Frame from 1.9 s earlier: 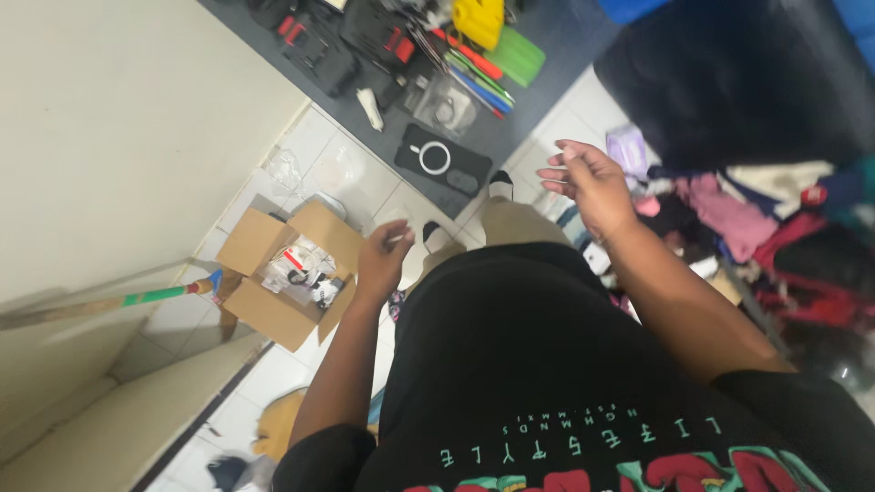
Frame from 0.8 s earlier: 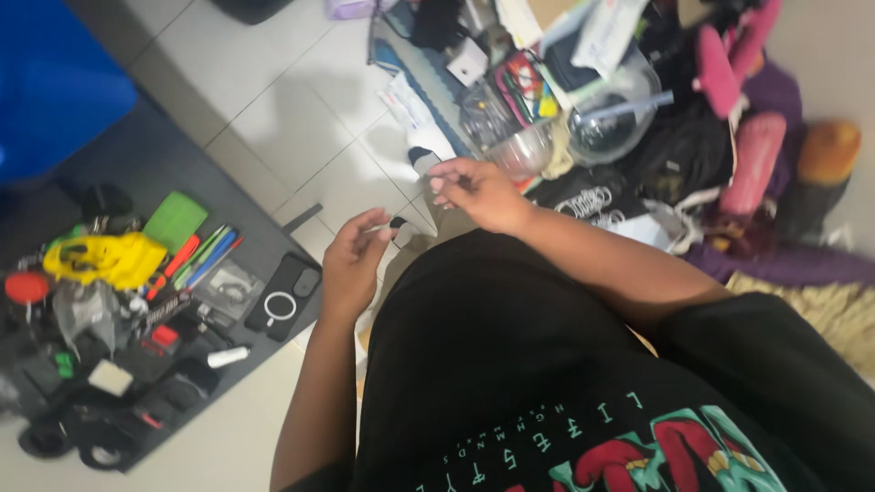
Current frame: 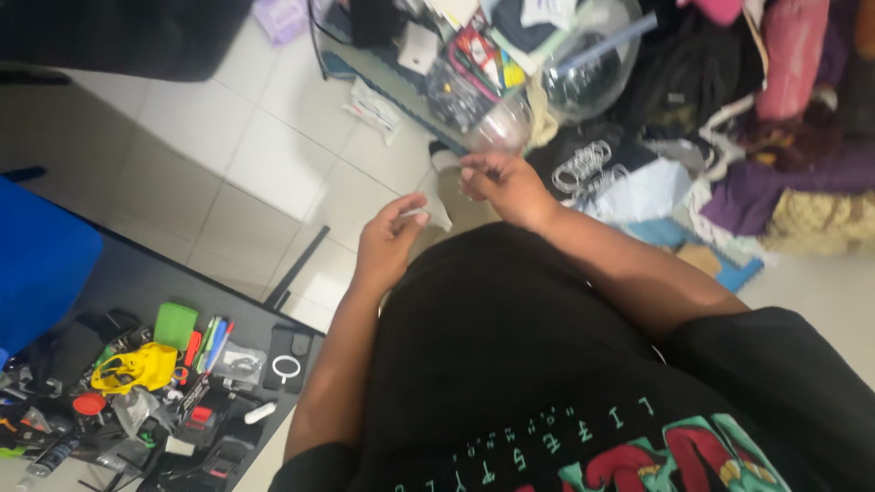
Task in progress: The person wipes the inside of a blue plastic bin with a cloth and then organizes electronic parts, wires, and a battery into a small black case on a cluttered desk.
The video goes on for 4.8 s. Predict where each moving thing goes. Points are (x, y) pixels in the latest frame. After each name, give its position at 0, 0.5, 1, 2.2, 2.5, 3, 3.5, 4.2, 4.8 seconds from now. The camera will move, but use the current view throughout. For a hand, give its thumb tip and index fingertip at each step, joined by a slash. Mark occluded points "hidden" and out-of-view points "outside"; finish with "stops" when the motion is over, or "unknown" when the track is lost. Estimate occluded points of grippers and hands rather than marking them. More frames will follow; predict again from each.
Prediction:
white pack of wet wipes: (372, 109) (372, 109) (372, 109) (372, 109) (376, 111) (366, 138) (300, 167) (281, 172) (310, 219)
left hand: (422, 218)/(420, 197) (410, 204)/(405, 188) (400, 161)/(402, 160) (375, 120)/(360, 131) (380, 113)/(370, 124) (373, 143)/(366, 142) (303, 154)/(305, 138) (244, 137)/(250, 79) (188, 112)/(269, 64)
right hand: (467, 176)/(460, 168) (471, 163)/(467, 156) (444, 148)/(445, 134) (413, 145)/(415, 143) (413, 133)/(415, 129) (386, 141)/(382, 121) (345, 180)/(330, 151) (343, 152)/(343, 129) (383, 228)/(377, 237)

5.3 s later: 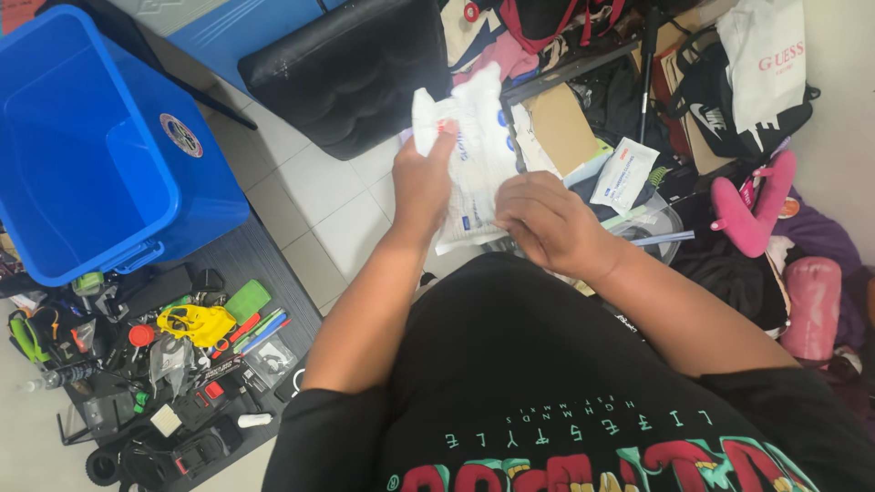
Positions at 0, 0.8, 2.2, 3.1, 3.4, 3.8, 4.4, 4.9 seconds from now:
white pack of wet wipes: (469, 161) (472, 136) (468, 164) (483, 178) (512, 190) (597, 182) (659, 148) (659, 148)
white wipe cloth: hidden hidden (511, 167) (561, 271) (570, 280) (602, 267) (543, 207) (411, 169)
left hand: (450, 124)/(452, 128) (456, 122)/(458, 112) (435, 131)/(436, 130) (474, 149)/(474, 142) (532, 200)/(506, 170) (520, 202)/(507, 187) (521, 211)/(507, 183) (378, 189)/(390, 188)
right hand: (505, 219)/(505, 212) (490, 172)/(492, 163) (537, 144)/(535, 147) (512, 200)/(519, 181) (545, 197)/(532, 198) (623, 184)/(631, 197) (553, 188)/(545, 152) (440, 152)/(429, 147)

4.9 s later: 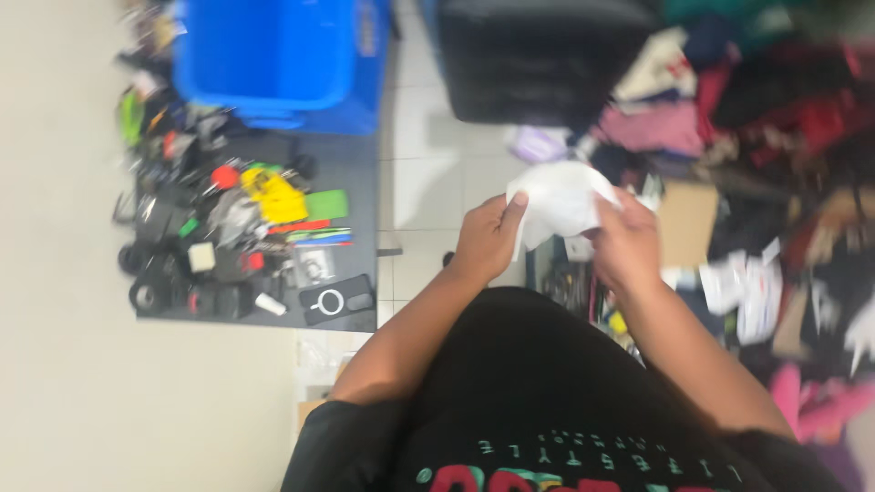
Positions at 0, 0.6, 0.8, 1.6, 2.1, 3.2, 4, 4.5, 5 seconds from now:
blue plastic bin: (273, 55) (273, 55) (273, 55) (273, 55) (273, 55) (273, 55) (273, 55) (295, 6) outside
white wipe cloth: (561, 198) (398, 132) (363, 113) (296, 91) (229, 48) (277, 119) (295, 128) outside (301, 54)
left hand: (522, 199)/(528, 201) (344, 113)/(363, 127) (310, 96)/(323, 96) outside outside outside outside (222, 81)/(153, 101) (226, 94)/(175, 96)
right hand: (597, 200)/(588, 187) (419, 100)/(394, 101) (366, 92)/(370, 99) (284, 32)/(293, 62) outside/(250, 63) (269, 75)/(280, 114) (284, 93)/(290, 129) outside (298, 51)/(301, 58)

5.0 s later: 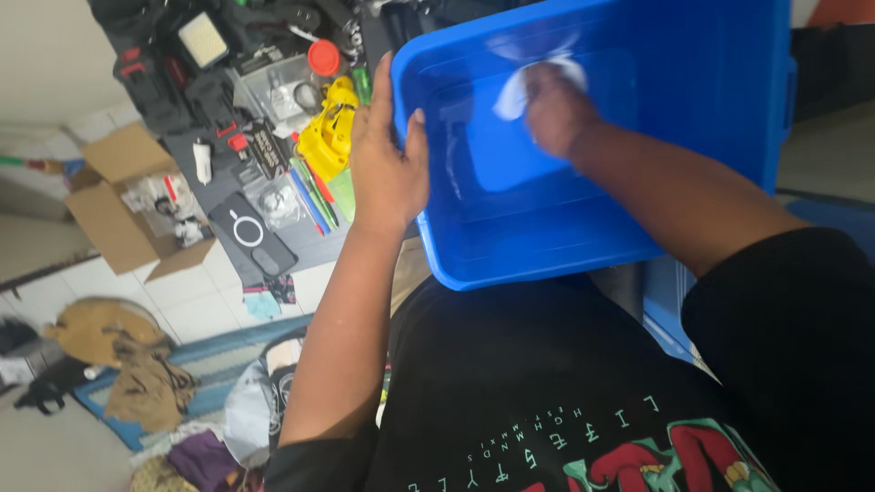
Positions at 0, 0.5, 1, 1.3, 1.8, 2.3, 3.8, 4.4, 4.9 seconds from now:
white wipe cloth: (533, 85) (497, 138) (610, 81) (630, 142) (472, 157) (575, 187) hidden (477, 206) (567, 190)
right hand: (535, 85)/(529, 81) (501, 194)/(476, 169) (603, 127)/(592, 104) (562, 194)/(557, 188) (429, 130)/(431, 95) (539, 189)/(552, 187) (600, 186)/(606, 184) (446, 177)/(435, 159) (581, 189)/(566, 191)

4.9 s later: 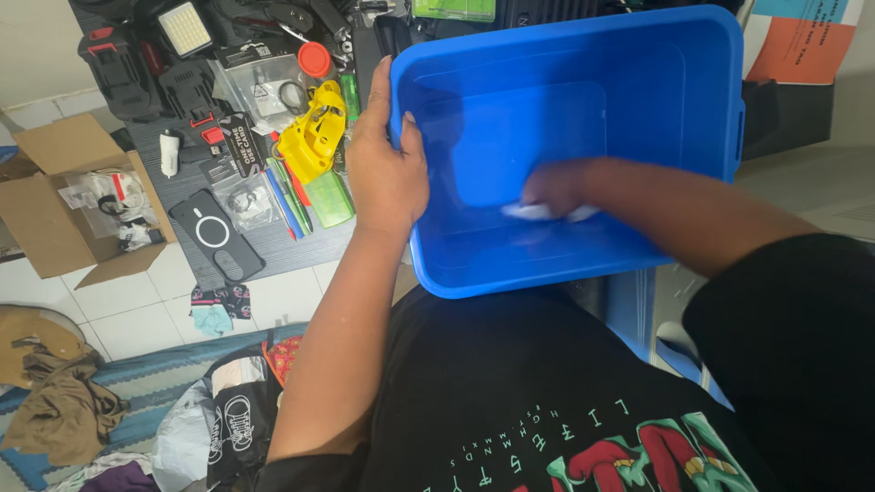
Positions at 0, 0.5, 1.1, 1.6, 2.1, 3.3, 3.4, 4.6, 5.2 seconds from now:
blue plastic bin: (563, 150) (566, 153) (560, 155) (566, 161) (574, 174) (547, 158) (549, 159) (551, 150) (484, 240)
white wipe cloth: (540, 210) (468, 193) (566, 212) (438, 219) (478, 93) (516, 240) (579, 230) outside hidden
left hand: (405, 118)/(382, 53) (409, 121)/(385, 55) (406, 118)/(381, 55) (392, 105)/(381, 65) (203, 156)/(191, 130) (419, 158)/(392, 113) (419, 158)/(392, 112) (408, 154)/(385, 118) (363, 254)/(304, 191)
right hand: (553, 210)/(539, 212) (427, 157)/(424, 121) (586, 207)/(583, 209) (419, 195)/(408, 167) (489, 91)/(487, 81) (535, 268)/(541, 260) (594, 248)/(605, 247) (725, 53)/(726, 35) (606, 12)/(614, 11)

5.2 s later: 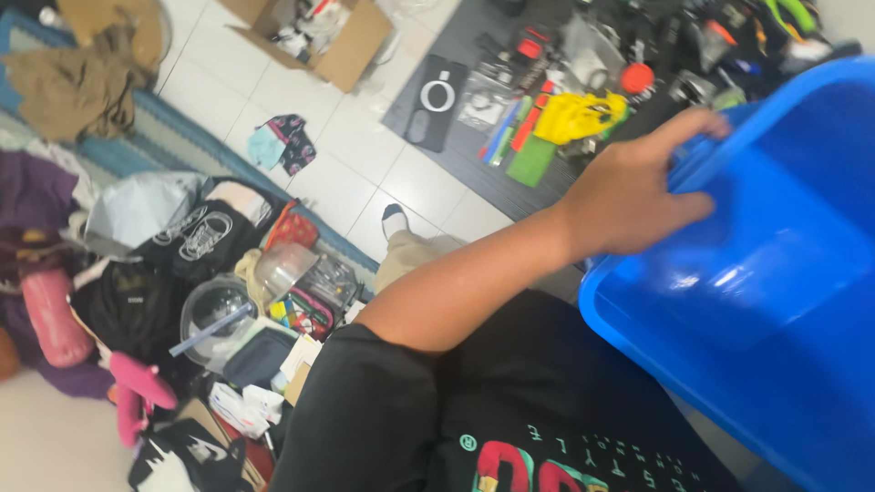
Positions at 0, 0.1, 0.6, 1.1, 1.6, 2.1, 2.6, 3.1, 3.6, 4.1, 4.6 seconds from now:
blue plastic bin: (772, 273) (724, 250) outside (19, 109) (112, 84) (196, 97) (237, 104) (245, 53) outside stops
white wipe cloth: hidden hidden hidden outside (370, 91) (409, 133) (407, 158) (396, 151) (381, 142) (334, 87) outside
small white plastic piece: hidden hidden hidden (393, 115) (393, 115) (393, 115) (401, 122) (398, 109) (393, 93) (353, 31) outside
left hand: (707, 204)/(721, 134) (667, 173)/(687, 88) outside (53, 198)/(11, 205) (110, 184)/(94, 196) (170, 159)/(137, 155) (203, 153)/(180, 149) (200, 112)/(182, 107) (267, 23)/(249, 19) (259, 38)/(242, 34) outside
right hand: (851, 235)/(846, 241) (832, 210)/(827, 215) (605, 47)/(603, 54) outside (370, 87)/(378, 81) (401, 120)/(412, 120) (400, 135)/(416, 133) (393, 134)/(407, 140) (385, 101)/(404, 113) (338, 38)/(359, 53) outside

